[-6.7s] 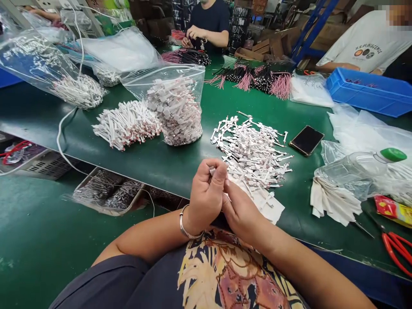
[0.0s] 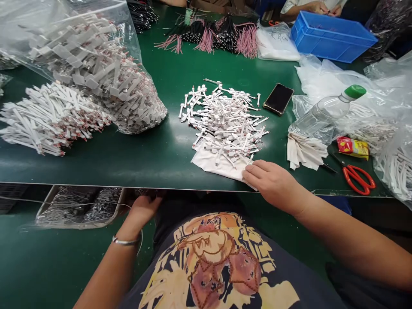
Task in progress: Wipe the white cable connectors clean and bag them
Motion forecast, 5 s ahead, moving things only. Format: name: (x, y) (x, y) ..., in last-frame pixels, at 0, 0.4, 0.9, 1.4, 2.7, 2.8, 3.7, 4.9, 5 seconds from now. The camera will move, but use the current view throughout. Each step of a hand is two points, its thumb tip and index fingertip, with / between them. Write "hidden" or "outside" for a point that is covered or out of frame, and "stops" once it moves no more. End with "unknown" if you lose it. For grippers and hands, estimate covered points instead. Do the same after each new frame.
white wiping cloth: (222, 166) (236, 169) (235, 172) (240, 169) (224, 173) (225, 174) (216, 162) stops
small bunch of white cable connectors: hidden hidden hidden (266, 155) (221, 165) (222, 166) (210, 174) (198, 181) (198, 182)
left hand: (169, 190)/(167, 189) (212, 199)/(217, 183) (232, 197)/(235, 175) (226, 178)/(228, 160) (210, 162)/(212, 169) (221, 170)/(222, 172) (208, 165)/(206, 169) (215, 183)/(215, 174) (215, 184)/(214, 173)
right hand: (252, 176)/(244, 179) (264, 168)/(260, 161) (257, 169)/(262, 175) (282, 156)/(285, 159) (229, 166)/(233, 168) (232, 165)/(236, 167) (222, 190)/(216, 188) (228, 175)/(232, 170) (228, 176)/(231, 173)

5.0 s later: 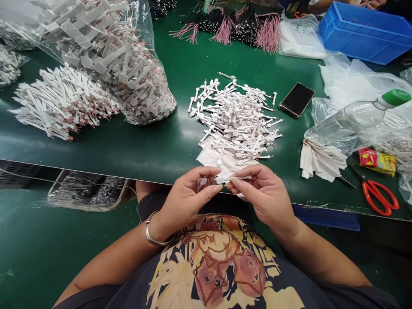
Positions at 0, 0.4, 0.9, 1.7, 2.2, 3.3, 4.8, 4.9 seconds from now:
white wiping cloth: (223, 163) (223, 163) (224, 174) (227, 175) (220, 169) (230, 173) (218, 167) (234, 182)
small bunch of white cable connectors: (202, 182) (195, 186) (185, 190) (187, 178) (186, 180) (188, 186) (181, 179) (180, 179)
white cable connector: (230, 178) (220, 177) hidden hidden hidden hidden hidden hidden
white cable connector: hidden hidden hidden (232, 133) (213, 176) hidden hidden hidden
white cable connector: hidden hidden hidden hidden hidden (233, 149) (210, 173) (207, 175)
left hand: (220, 187)/(221, 175) (211, 173)/(208, 181) (186, 168)/(190, 168) (208, 174)/(201, 163) (203, 176)/(208, 169) (188, 163)/(192, 165) (199, 171)/(204, 171) (196, 168)/(200, 175)
right hand: (235, 180)/(239, 177) (235, 180)/(226, 178) (224, 159)/(219, 159) (229, 156)/(223, 157) (233, 189)/(223, 186) (236, 153)/(236, 153) (226, 179)/(221, 175) (222, 183)/(220, 186)

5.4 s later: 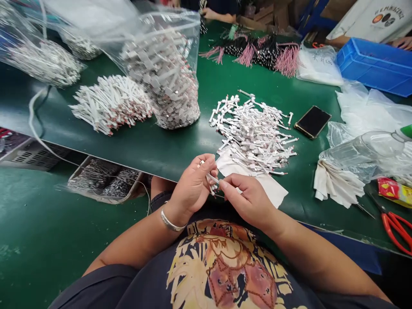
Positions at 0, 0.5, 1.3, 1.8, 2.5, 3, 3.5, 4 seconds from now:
clear zip bag of white connectors: (164, 73) (164, 73) (164, 73) (164, 73) (164, 84) stops
small bunch of white cable connectors: (209, 178) (198, 172) (178, 157) hidden hidden hidden hidden hidden
left hand: (215, 158)/(213, 159) (189, 147)/(195, 149) (180, 147)/(180, 145) (195, 177)/(183, 190) outside/(120, 8) (146, 36)/(137, 28) (151, 48)/(148, 51) (136, 44)/(133, 38)
right hand: (222, 184)/(224, 197) (209, 173)/(215, 189) (187, 170)/(187, 177) (204, 171)/(201, 175) (165, 43)/(161, 24) (172, 48)/(168, 40) (170, 39)/(174, 43) (170, 33)/(178, 43)

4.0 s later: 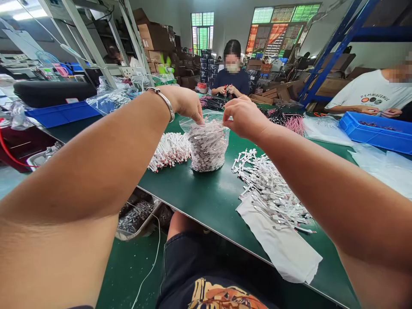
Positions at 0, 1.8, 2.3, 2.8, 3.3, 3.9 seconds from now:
small bunch of white cable connectors: (265, 147) (265, 147) (269, 157) (276, 172) (289, 203) (272, 239)
left hand: (202, 125)/(199, 120) (258, 167)/(254, 164) (272, 149)/(274, 146) (270, 158)/(271, 159) (292, 205)/(290, 195) (263, 241)/(266, 233)

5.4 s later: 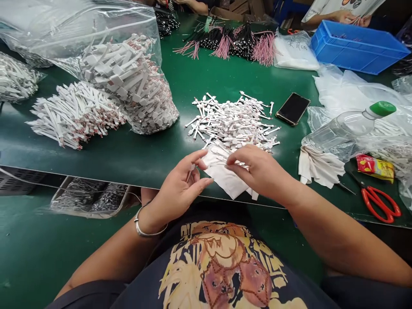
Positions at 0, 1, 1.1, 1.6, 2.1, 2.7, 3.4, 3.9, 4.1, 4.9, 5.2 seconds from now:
white wiping cloth: (229, 177) (230, 174) (230, 174) (230, 174) (220, 174) (220, 172) (227, 175) (222, 175) (222, 173) (225, 175) (226, 176)
small bunch of white cable connectors: (192, 176) (192, 180) (194, 182) (188, 192) (188, 187) (187, 181) (184, 198) (186, 182) (186, 176) (186, 191) (182, 181)
white cable connector: (222, 159) (206, 179) (204, 184) hidden hidden hidden hidden hidden hidden hidden hidden
left hand: (211, 180)/(209, 156) (205, 180)/(205, 174) (202, 178)/(201, 176) (188, 168)/(192, 171) (205, 182)/(210, 167) (200, 182)/(203, 177) (192, 174)/(192, 178) (213, 172)/(216, 167) (206, 176)/(208, 170) (186, 169)/(187, 168) (197, 170)/(197, 167)
right hand: (229, 164)/(228, 167) (217, 194)/(212, 192) (209, 202)/(204, 200) (227, 156)/(228, 157) (219, 179)/(221, 179) (221, 186)/(218, 181) (225, 162)/(228, 163) (220, 171)/(220, 171) (226, 177)/(222, 171) (224, 155)/(226, 157) (222, 156)/(224, 159)

